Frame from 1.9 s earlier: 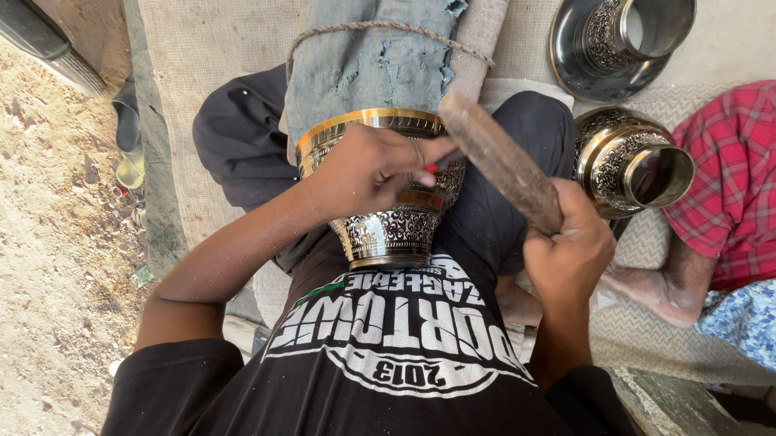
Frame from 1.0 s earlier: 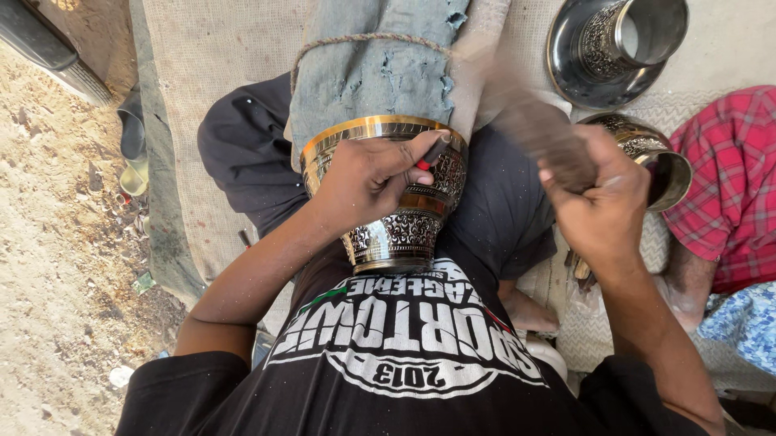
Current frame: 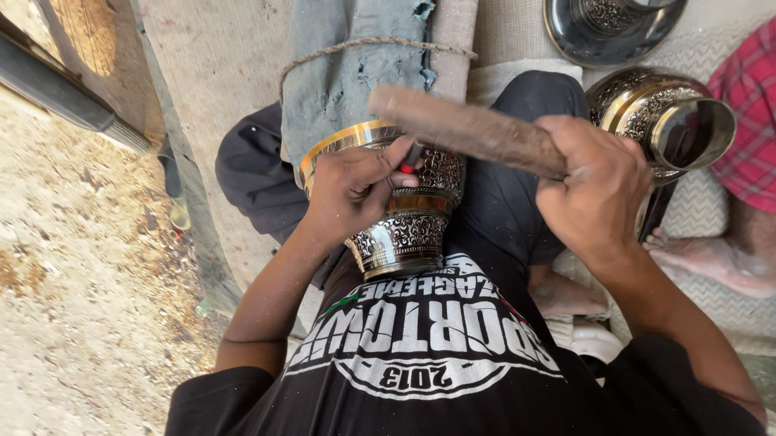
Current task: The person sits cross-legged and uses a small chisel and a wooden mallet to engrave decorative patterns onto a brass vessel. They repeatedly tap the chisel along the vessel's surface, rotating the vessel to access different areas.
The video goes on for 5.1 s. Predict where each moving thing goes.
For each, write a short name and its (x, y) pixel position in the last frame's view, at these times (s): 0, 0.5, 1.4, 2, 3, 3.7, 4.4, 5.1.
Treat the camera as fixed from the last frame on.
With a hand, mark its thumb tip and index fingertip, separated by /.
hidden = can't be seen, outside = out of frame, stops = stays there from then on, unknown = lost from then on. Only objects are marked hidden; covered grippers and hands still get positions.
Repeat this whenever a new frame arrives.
wooden stick mallet: (485, 136) (518, 110) (508, 102) (474, 134) (537, 104) (472, 144) (482, 127) (485, 139)
small chisel with red band: (411, 161) (407, 169) (411, 157) (416, 166) (425, 167) (428, 172) (435, 169) (437, 165)
left hand: (383, 176)/(416, 135) (391, 183)/(414, 144) (412, 181)/(421, 135) (421, 182)/(423, 158) (419, 184)/(433, 145) (421, 188)/(440, 154) (432, 188)/(445, 145) (437, 184)/(448, 151)
right hand: (535, 167)/(533, 142) (526, 171)/(532, 148) (530, 153)/(540, 110) (528, 156)/(525, 127) (517, 155)/(523, 135) (525, 168)/(520, 151) (521, 163)/(516, 142) (520, 161)/(521, 130)

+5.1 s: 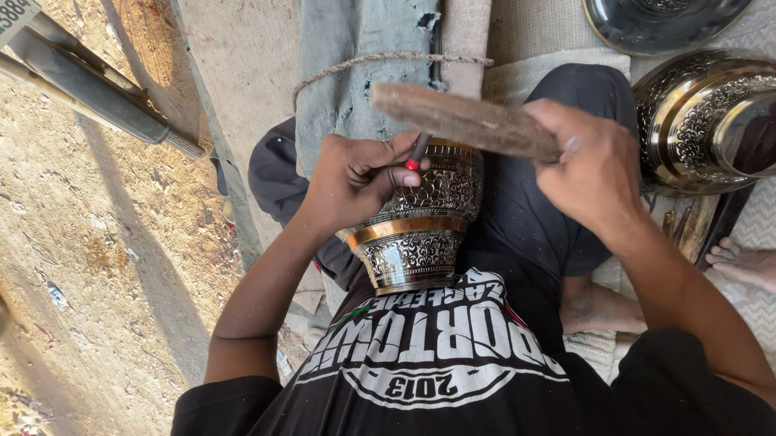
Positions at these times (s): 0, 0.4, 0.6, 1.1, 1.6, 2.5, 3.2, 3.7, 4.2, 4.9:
wooden stick mallet: (479, 126) (474, 128) (472, 131) (516, 104) (532, 119) (603, 90) (491, 138) (527, 128) (579, 116) (578, 106)
small chisel with red band: (416, 156) (418, 159) (418, 160) (424, 157) (428, 156) (438, 144) (433, 153) (435, 151) (437, 150) (449, 143)
left hand: (417, 176)/(426, 141) (417, 179)/(427, 151) (419, 178)/(429, 155) (423, 182)/(436, 146) (424, 179)/(440, 137) (436, 168)/(454, 129) (428, 171)/(449, 127) (426, 171)/(450, 131) (429, 168)/(453, 135) (442, 163)/(468, 119)
right hand: (519, 150)/(518, 115) (518, 148)/(521, 122) (514, 154)/(521, 122) (524, 156)/(528, 125) (530, 158)/(539, 129) (534, 152)/(548, 109) (521, 164)/(532, 139) (522, 165)/(534, 144) (529, 169)/(545, 150) (548, 159)/(570, 127)

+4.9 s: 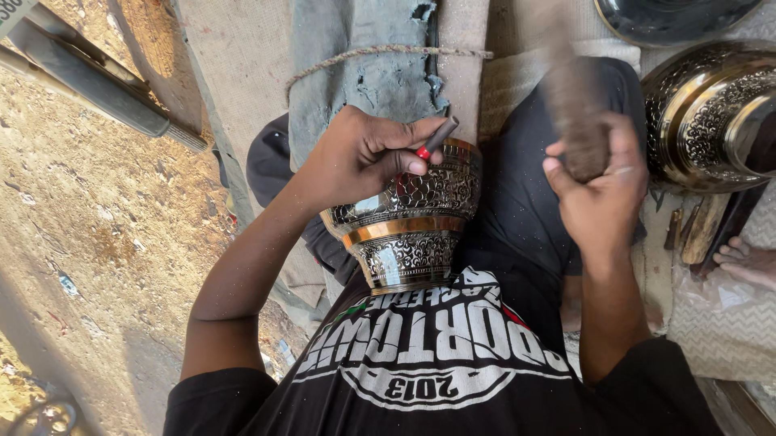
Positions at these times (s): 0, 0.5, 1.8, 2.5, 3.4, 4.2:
engraved brass vessel: (404, 213) (404, 213) (419, 254) (422, 296) (407, 285) (403, 277)
wooden stick mallet: (574, 103) (584, 135) (488, 302) (460, 311) (432, 302) (424, 288)
small chisel with red band: (433, 143) (443, 149) (344, 257) (336, 265) stops
left hand: (425, 165)/(450, 119) (421, 176)/(446, 148) (312, 317)/(306, 306) (286, 341)/(287, 341) (361, 354)/(343, 339) (349, 345)/(331, 334)
right hand: (541, 159)/(565, 125) (527, 182)/(543, 163) (476, 297)/(483, 293) (455, 336)/(488, 337) (433, 312)/(459, 324) (430, 305)/(451, 312)

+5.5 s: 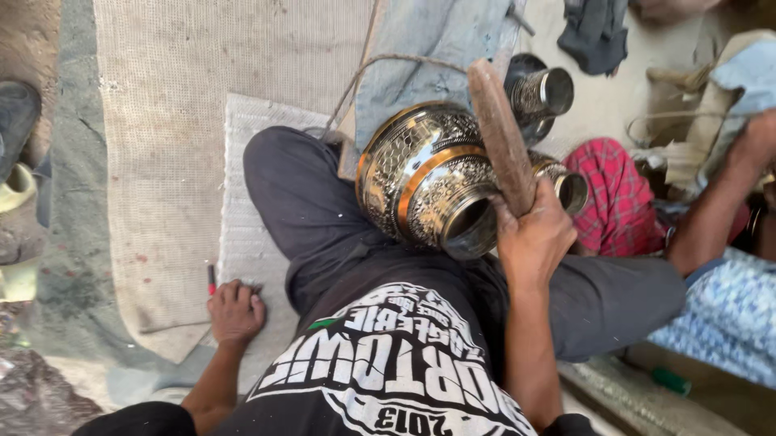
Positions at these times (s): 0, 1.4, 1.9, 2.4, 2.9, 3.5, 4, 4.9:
engraved brass vessel: (430, 178) (468, 218) (474, 215) (468, 221) (465, 227) (469, 225) (472, 220) (481, 233)
wooden stick mallet: (503, 143) (469, 256) (542, 177) (556, 202) (538, 205) (537, 196) (545, 179) (540, 198)
small chisel with red band: (251, 287) (397, 201) (392, 183) (391, 189) (390, 194) (473, 178) (479, 172) (495, 185)
left hand: (265, 281)/(257, 271) (378, 177)/(394, 187) (394, 168)/(392, 156) (387, 167)/(404, 180) (384, 177)/(394, 176) (474, 171)/(471, 152) (495, 190)/(479, 153) (508, 201)/(497, 161)
right hand: (494, 195)/(526, 183) (486, 284)/(514, 227) (524, 209)/(529, 185) (544, 205)/(515, 206) (525, 216)/(504, 216) (516, 214)/(514, 210) (532, 201)/(523, 192) (525, 203)/(515, 188)

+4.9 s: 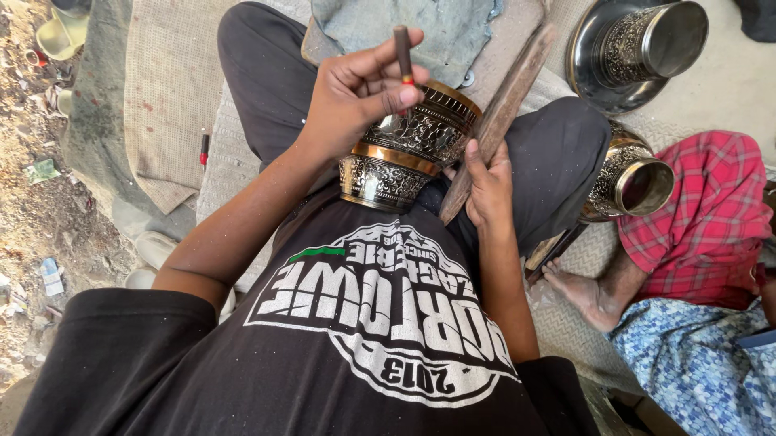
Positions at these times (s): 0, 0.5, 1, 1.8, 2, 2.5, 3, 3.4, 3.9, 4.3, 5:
wooden stick mallet: (497, 124) (568, 136) (578, 140) (568, 123) (541, 122) (558, 130) (574, 130) (537, 168) (539, 179) (498, 143) (522, 112)
small chisel with red band: (405, 67) (434, 93) (434, 94) (445, 127) (443, 125) (444, 124) (446, 129) (445, 133) (444, 139) (443, 125) (442, 120)
left hand: (415, 94)/(418, 32) (435, 114)/(453, 60) (435, 111)/(450, 80) (410, 130)/(462, 112) (417, 129)/(461, 112) (413, 125)/(460, 108) (416, 135)/(463, 114) (402, 136)/(461, 121) (403, 138)/(445, 136) (411, 129)/(458, 109) (414, 125)/(453, 102)
right hand: (468, 120)/(474, 103) (537, 148)/(537, 135) (502, 176)/(547, 148) (495, 181)/(542, 153) (538, 165)/(565, 148) (543, 159)/(567, 136) (528, 173)/(559, 153) (522, 190)/(552, 165) (517, 204)/(534, 186) (513, 194)/(525, 164) (564, 156)/(567, 118)

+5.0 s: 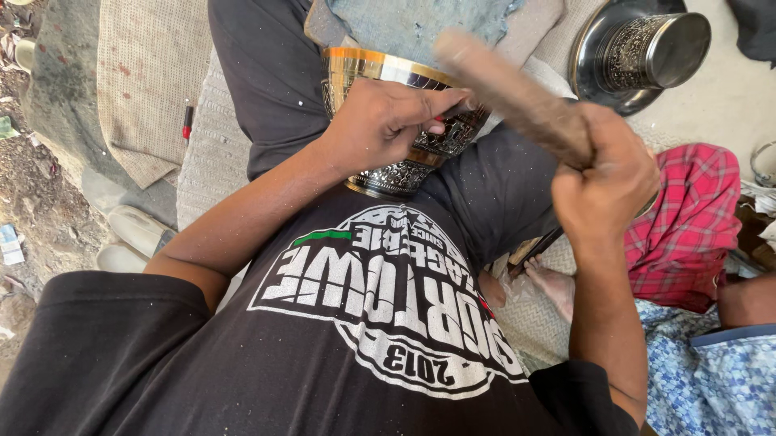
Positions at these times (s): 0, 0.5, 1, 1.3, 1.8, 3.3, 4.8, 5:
wooden stick mallet: (530, 109) (647, 84) (561, 127) (506, 92) (661, 326) (507, 105) (559, 126) (510, 116)
small chisel with red band: (452, 111) (456, 114) (455, 113) (455, 114) (376, 103) (426, 135) stops
left hand: (423, 113)/(466, 95) (416, 120)/(464, 104) (416, 117)/(468, 97) (418, 116)/(467, 108) (381, 121)/(394, 77) (406, 145)/(437, 116) (411, 142)/(442, 114) (415, 141)/(446, 117)
right hand: (565, 154)/(573, 118) (540, 144)/(565, 115) (540, 134)/(573, 102) (522, 145)/(540, 120) (641, 269)/(682, 226) (552, 140)/(554, 112) (539, 169)/(564, 148) (560, 172)/(553, 139)

